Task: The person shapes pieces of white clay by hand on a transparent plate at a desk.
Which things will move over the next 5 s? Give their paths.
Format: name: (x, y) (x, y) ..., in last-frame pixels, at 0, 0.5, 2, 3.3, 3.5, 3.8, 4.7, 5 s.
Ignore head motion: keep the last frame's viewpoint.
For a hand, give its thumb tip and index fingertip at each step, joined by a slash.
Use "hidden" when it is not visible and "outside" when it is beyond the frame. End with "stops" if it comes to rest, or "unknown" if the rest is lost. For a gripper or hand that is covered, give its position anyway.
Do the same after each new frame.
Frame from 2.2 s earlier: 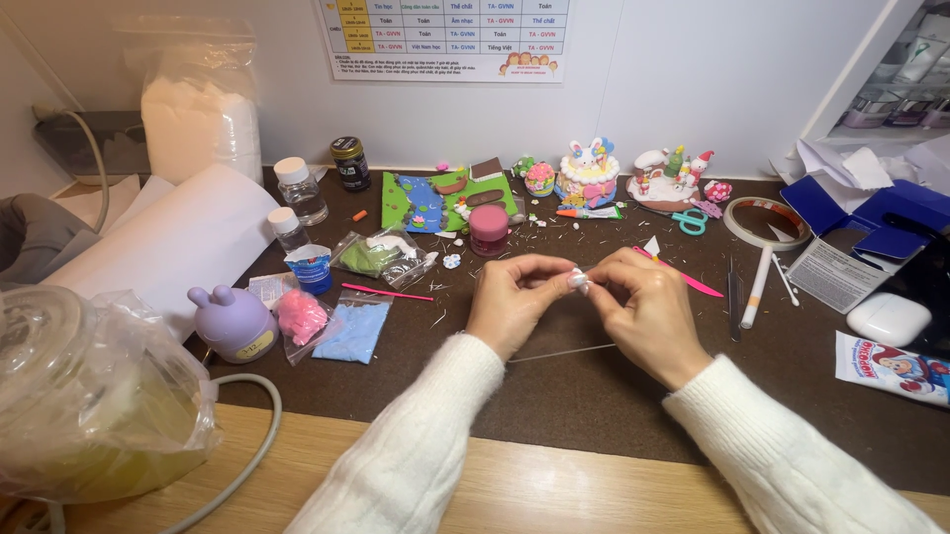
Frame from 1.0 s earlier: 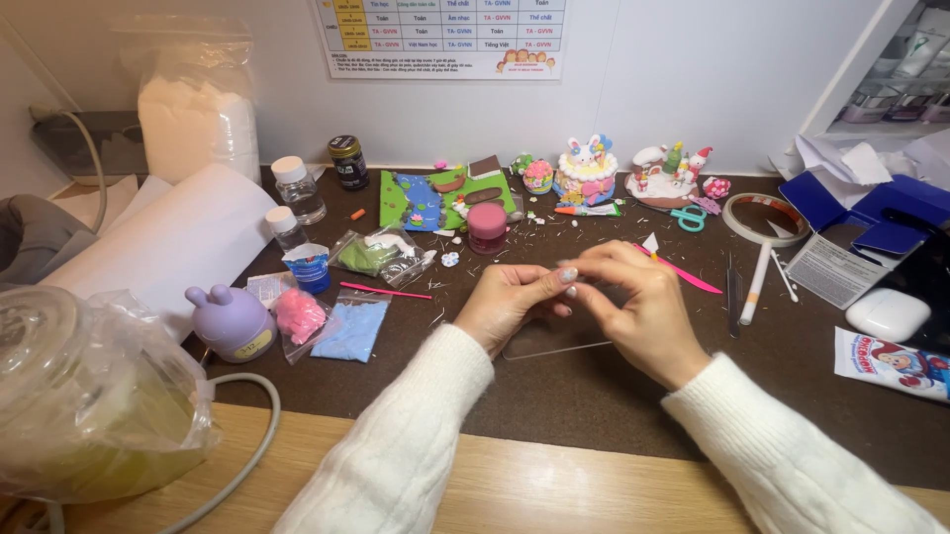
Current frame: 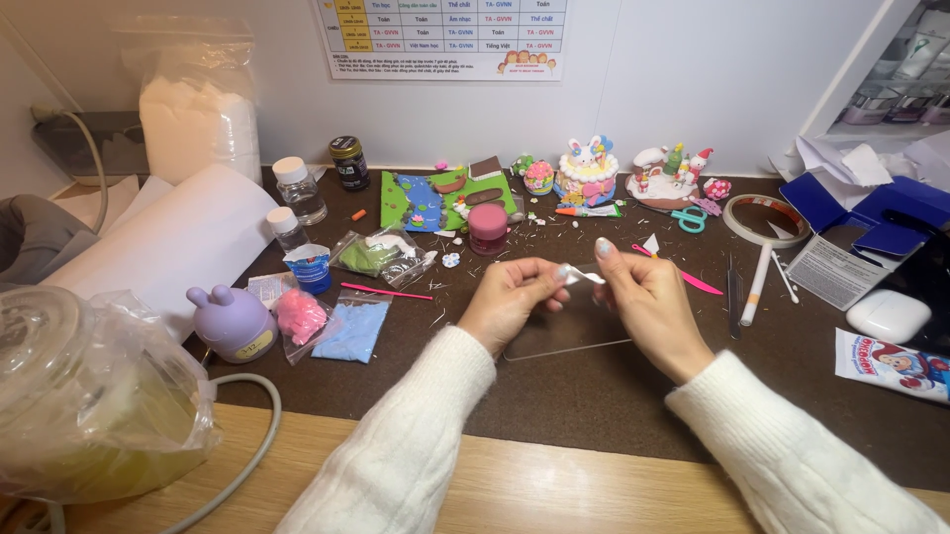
small piece of white clay: (580, 276) (539, 288) (571, 283) (576, 280) (574, 274) (570, 256) (574, 276) (573, 260)
left hand: (567, 271)/(569, 275) (540, 238)/(537, 285) (574, 260)/(573, 287) (577, 275)/(578, 275) (570, 276)/(567, 275) (540, 253)/(538, 252) (574, 276)/(571, 264) (552, 263)/(551, 254)
right hand: (597, 246)/(601, 301) (570, 280)/(566, 270) (571, 286)/(565, 271) (577, 278)/(568, 262) (581, 275)/(576, 269) (605, 257)/(602, 255) (580, 278)/(576, 281) (599, 261)/(594, 263)

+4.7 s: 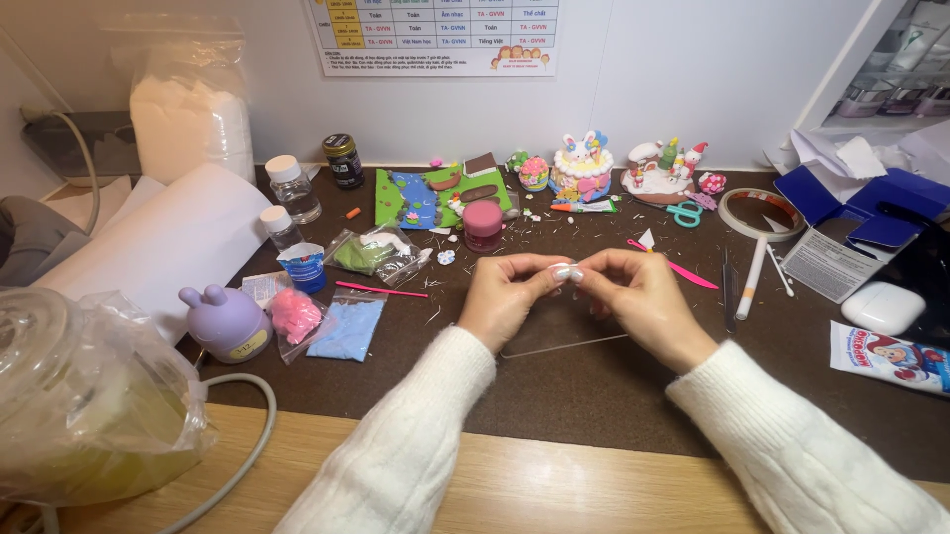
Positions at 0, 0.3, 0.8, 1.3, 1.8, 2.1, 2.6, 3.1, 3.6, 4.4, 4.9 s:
small piece of white clay: (568, 271) (567, 255) (567, 259) (568, 258) (571, 269) (572, 272) (569, 271) (571, 281) (565, 287) (564, 281) (578, 255)
left hand: (568, 271)/(565, 259) (547, 258)/(545, 249) (545, 244)/(550, 256) (550, 244)/(560, 273) (572, 268)/(571, 264) (573, 275)/(571, 262) (564, 271)/(560, 256) (578, 283)/(571, 267) (572, 273)/(569, 269) (564, 273)/(566, 273) (545, 264)/(548, 264)
right hand: (574, 273)/(570, 276) (593, 256)/(588, 257) (584, 258)/(580, 255) (582, 258)/(578, 254) (579, 268)/(579, 267) (575, 271)/(575, 257) (579, 270)/(574, 266) (576, 279)/(571, 267) (571, 272)/(565, 272) (571, 272)/(567, 271) (617, 238)/(610, 240)

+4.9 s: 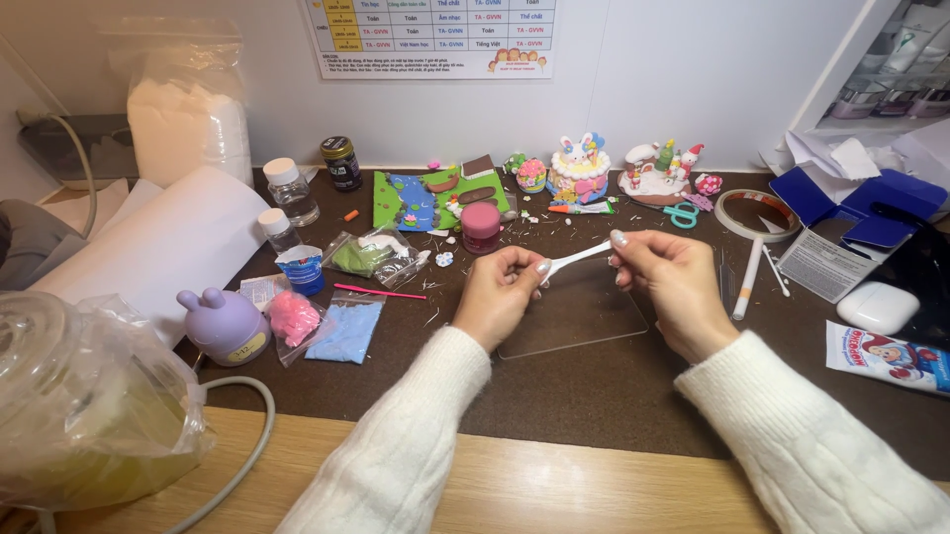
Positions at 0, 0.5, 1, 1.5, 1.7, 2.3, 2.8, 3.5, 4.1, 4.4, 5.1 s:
left hand: (543, 266)/(546, 266) (557, 267)/(560, 260) (574, 282)/(571, 281) (547, 273)/(552, 269) (541, 270)/(546, 266) (573, 273)/(572, 264) (566, 275)/(570, 271) (561, 271)/(566, 266) (569, 270)/(571, 267) (568, 274)/(572, 270) (556, 265)/(560, 262)
right hand: (615, 240)/(607, 242) (567, 273)/(566, 252) (572, 268)/(570, 272) (610, 245)/(606, 245) (613, 240)/(609, 238) (580, 259)/(574, 255) (581, 259)/(581, 256) (579, 261)/(573, 259) (576, 259)/(572, 260) (577, 259)/(574, 263) (596, 245)/(588, 247)

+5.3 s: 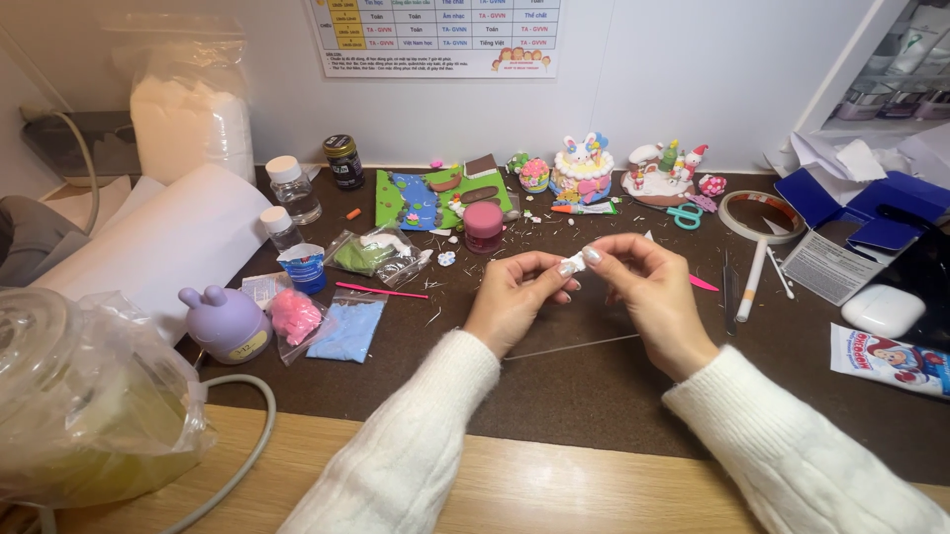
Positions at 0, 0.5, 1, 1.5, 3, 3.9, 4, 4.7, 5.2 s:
small piece of white clay: (574, 263) (589, 253) (577, 265) (577, 262) (576, 262) (571, 266) (567, 265) (561, 269) (572, 290)
left hand: (570, 269)/(574, 264) (568, 267)/(571, 265) (569, 272)/(577, 268) (569, 273)/(573, 267) (568, 276)/(572, 263) (569, 272)/(576, 257) (568, 272)/(574, 258) (564, 273)/(568, 272) (575, 283)/(576, 293)
right hand: (588, 251)/(588, 245) (610, 238)/(605, 246) (588, 255)/(588, 259) (594, 252)/(594, 256) (583, 263)/(576, 241) (586, 269)/(578, 262) (590, 268)/(581, 262) (594, 280)/(585, 248) (572, 298)/(565, 274)

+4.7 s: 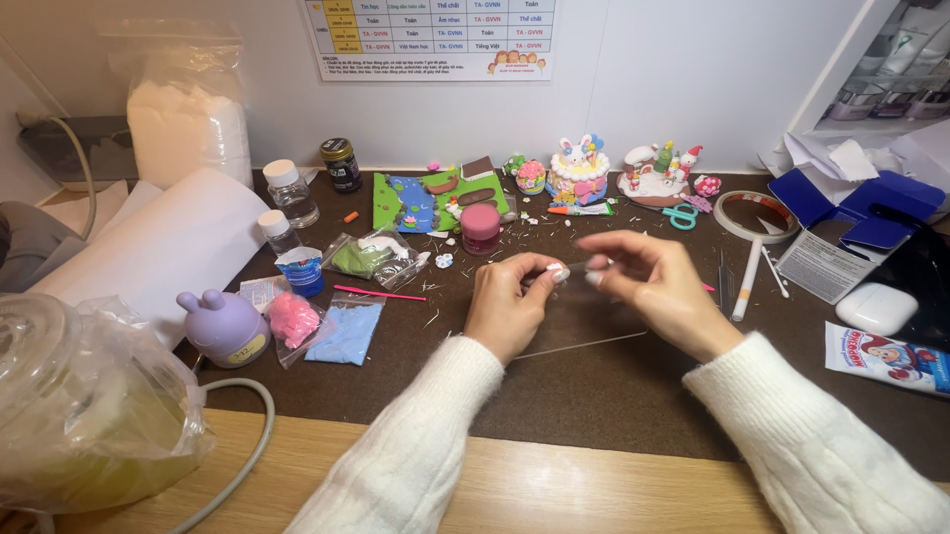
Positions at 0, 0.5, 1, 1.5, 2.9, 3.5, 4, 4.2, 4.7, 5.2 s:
small piece of white clay: (557, 270) (568, 290) (567, 265) (559, 276) (565, 281) (554, 274) (563, 285) (566, 271) stops
left hand: (559, 273)/(563, 273) (571, 284)/(571, 294) (551, 260)/(553, 264) (559, 272)/(566, 281) (560, 273)/(557, 287) (552, 256)/(560, 279) (566, 275)/(562, 287) (554, 263)/(553, 275) (568, 266)/(573, 284) (562, 269)/(557, 281)
right hand: (590, 280)/(580, 249) (567, 298)/(560, 274) (586, 261)/(581, 257) (567, 285)/(561, 254) (569, 285)/(565, 280) (574, 276)/(563, 270) (565, 290)/(559, 282) (578, 272)/(571, 268) (568, 280)/(557, 257) (572, 277)/(566, 272)

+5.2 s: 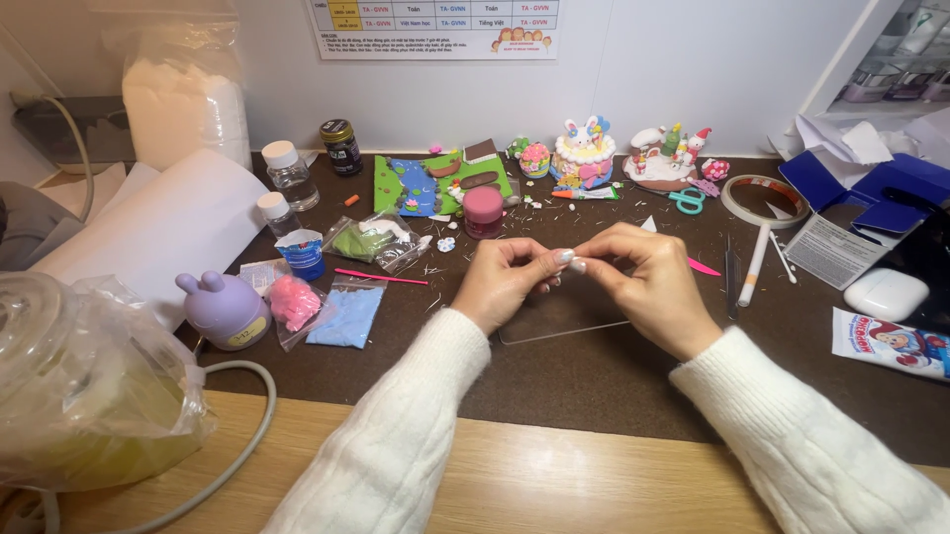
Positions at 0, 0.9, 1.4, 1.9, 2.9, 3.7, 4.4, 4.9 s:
left hand: (569, 252)/(563, 264) (571, 252)/(568, 256) (558, 242)/(559, 253) (573, 262)/(577, 272) (564, 253)/(571, 264) (546, 242)/(545, 246) (580, 268)/(576, 278) (544, 244)/(543, 247)
right hand: (579, 260)/(572, 255) (576, 260)/(575, 260) (569, 274)/(567, 268) (571, 274)/(577, 260) (571, 270)/(564, 244) (600, 245)/(589, 238) (578, 271)/(571, 267) (592, 249)/(589, 248)

